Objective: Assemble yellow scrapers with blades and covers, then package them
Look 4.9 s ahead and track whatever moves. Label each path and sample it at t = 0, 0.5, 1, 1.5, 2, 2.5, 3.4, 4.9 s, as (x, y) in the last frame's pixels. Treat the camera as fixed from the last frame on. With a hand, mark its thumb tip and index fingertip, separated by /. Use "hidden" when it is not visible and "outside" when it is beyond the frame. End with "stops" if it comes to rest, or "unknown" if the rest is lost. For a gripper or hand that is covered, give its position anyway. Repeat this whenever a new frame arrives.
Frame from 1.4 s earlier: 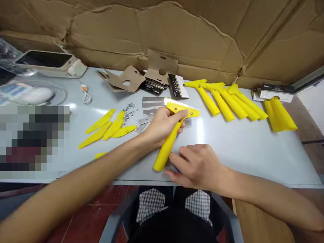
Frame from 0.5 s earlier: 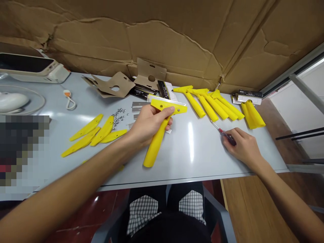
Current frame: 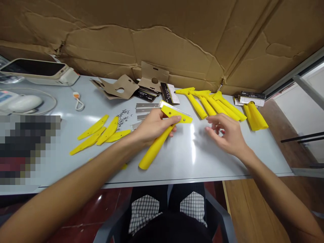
yellow scraper handle: (158, 143) (137, 143) (175, 134) (177, 135) (180, 134) (180, 135) (173, 133) (178, 134)
yellow blade cover plate: (177, 115) (186, 126) (192, 134) (192, 129) (192, 130) (189, 130) (188, 128) (191, 141)
steel scraper blade: (174, 109) (185, 120) (195, 131) (197, 128) (196, 129) (193, 129) hidden (191, 128)
left hand: (183, 118)/(179, 121) (176, 127)/(181, 127) (182, 133)/(189, 124) (184, 131)/(184, 127) (183, 131)/(184, 126) (183, 130)/(184, 126) (184, 130)/(184, 125) (184, 128)/(187, 112)
right hand: (207, 128)/(206, 122) (192, 112)/(186, 125) (188, 126)/(189, 126) (189, 124)/(190, 123) (190, 125)/(193, 123) (185, 125)/(189, 119) (185, 122)/(188, 122) (187, 125)/(188, 124)

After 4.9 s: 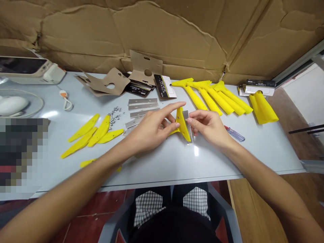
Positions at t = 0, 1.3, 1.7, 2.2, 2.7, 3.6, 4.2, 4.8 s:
yellow scraper handle: (175, 132) (170, 127) (171, 128) (163, 136) (163, 137) (158, 143) (159, 145) (150, 161)
yellow blade cover plate: (188, 140) (187, 149) stops
steel scraper blade: (188, 125) (185, 114) (184, 117) (184, 115) (184, 115) (178, 118) (175, 114) (177, 115)
left hand: (180, 125)/(184, 106) (174, 118)/(174, 100) (175, 119)/(176, 103) (176, 119)/(180, 108) (176, 120)/(181, 109) (180, 116)/(177, 117) (178, 114)/(178, 115) (176, 116)/(174, 118)
right hand: (183, 122)/(186, 120) (185, 121)/(186, 113) (185, 124)/(184, 119) (184, 123)/(184, 119) (185, 122)/(187, 126) (180, 125)/(182, 129) (182, 127)/(185, 133) (176, 129)/(181, 126)

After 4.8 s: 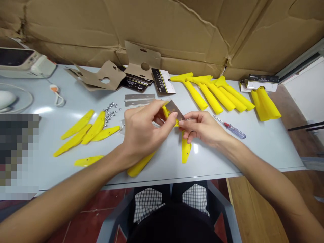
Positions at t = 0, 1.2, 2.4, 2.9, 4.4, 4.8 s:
yellow scraper handle: (147, 159) (144, 150) (158, 145) (159, 144) (173, 146) (173, 146)
yellow blade cover plate: (186, 148) (186, 148) (194, 117) (198, 115) (184, 113) (183, 112)
steel scraper blade: (176, 111) (172, 109) (179, 114) (178, 112) (176, 101) (175, 102)
left hand: (174, 112)/(172, 114) (171, 109)/(169, 108) (183, 114)/(180, 115) (183, 111)/(181, 113) (186, 115)/(185, 110) (188, 119)/(185, 114)
right hand: (175, 126)/(180, 122) (183, 122)/(184, 121) (194, 113)/(193, 103) (198, 115)/(198, 95) (191, 112)/(194, 112) (189, 116)/(190, 117)

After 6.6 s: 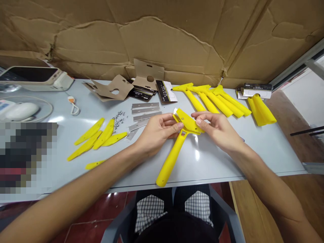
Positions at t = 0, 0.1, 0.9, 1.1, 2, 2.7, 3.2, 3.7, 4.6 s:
yellow scraper handle: (175, 150) (176, 150) (174, 150) (172, 151) (170, 143) (173, 136) (175, 127) (179, 122) (154, 130)
yellow blade cover plate: (188, 122) (189, 122) (188, 124) (187, 126) (187, 118) (194, 114) (190, 116) (185, 114) (166, 101)
steel scraper blade: (176, 110) (176, 110) (186, 118) (188, 120) hidden (197, 109) (195, 112) (186, 107) (169, 97)
left hand: (188, 127)/(186, 121) (188, 126)/(186, 121) (188, 127)/(190, 121) (189, 128)/(190, 123) (190, 126)/(189, 122) (176, 126)/(179, 127) (183, 128)/(185, 116) (178, 123)/(180, 119) (166, 106)/(165, 110)
right hand: (193, 120)/(195, 126) (192, 121)/(195, 126) (193, 124)/(195, 129) (191, 127)/(195, 126) (187, 127)/(190, 126) (192, 120)/(198, 121) (190, 122)/(196, 123) (183, 121)/(189, 119) (182, 126)/(180, 127)

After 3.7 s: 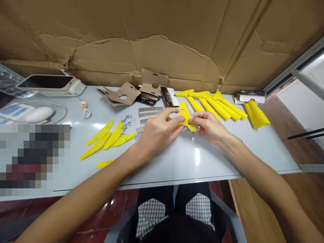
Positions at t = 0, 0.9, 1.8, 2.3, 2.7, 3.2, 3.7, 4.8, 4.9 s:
yellow scraper handle: (182, 124) (159, 131) (166, 141) (166, 144) (167, 144) (167, 142) (185, 118) (167, 137) (167, 136)
yellow blade cover plate: (187, 117) (170, 105) (179, 113) (179, 114) (180, 114) (179, 113) (184, 112) stops
steel scraper blade: (188, 110) (173, 102) (182, 109) (182, 109) (184, 110) (182, 109) hidden hidden hidden
small silver screw: hidden (179, 127) hidden hidden hidden hidden hidden (182, 111) (180, 110)
left hand: (182, 125)/(183, 121) (170, 110)/(170, 113) (180, 119)/(181, 120) (181, 121)/(183, 122) (183, 120)/(183, 120) (190, 124)/(182, 124) (178, 125)/(184, 115) (187, 121)/(183, 114) (186, 120)/(183, 113)
right hand: (186, 122)/(191, 121) (184, 128)/(182, 128) (191, 120)/(190, 122) (189, 121)/(189, 124) (185, 124)/(192, 115) (183, 121)/(194, 114) (187, 117)/(197, 113) (187, 115)/(182, 111) (190, 115)/(183, 111)

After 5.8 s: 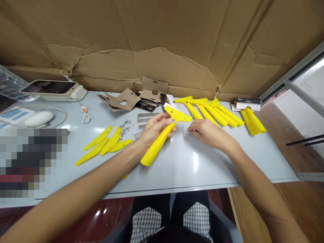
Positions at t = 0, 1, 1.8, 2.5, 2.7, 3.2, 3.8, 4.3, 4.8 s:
yellow scraper handle: (161, 138) (173, 158) (172, 157) (170, 156) (170, 156) (170, 154) stops
yellow blade cover plate: (178, 115) (191, 135) (191, 136) (191, 131) (190, 131) (191, 131) (190, 128) stops
steel scraper blade: (175, 109) (187, 123) (187, 124) (188, 121) (188, 121) (188, 121) (186, 119) (189, 121) (189, 121)
small screwdriver with red and clear handle: hidden hidden hidden hidden hidden hidden (226, 139) (215, 136) (208, 133)
small silver screw: (171, 113) hidden hidden (188, 129) (188, 128) (187, 128) (185, 124) stops
left hand: (175, 120)/(171, 116) (194, 141)/(187, 137) (191, 141)/(187, 137) (189, 137)/(187, 133) (190, 138)/(188, 134) (189, 137)/(187, 133) (187, 133)/(183, 130) stops

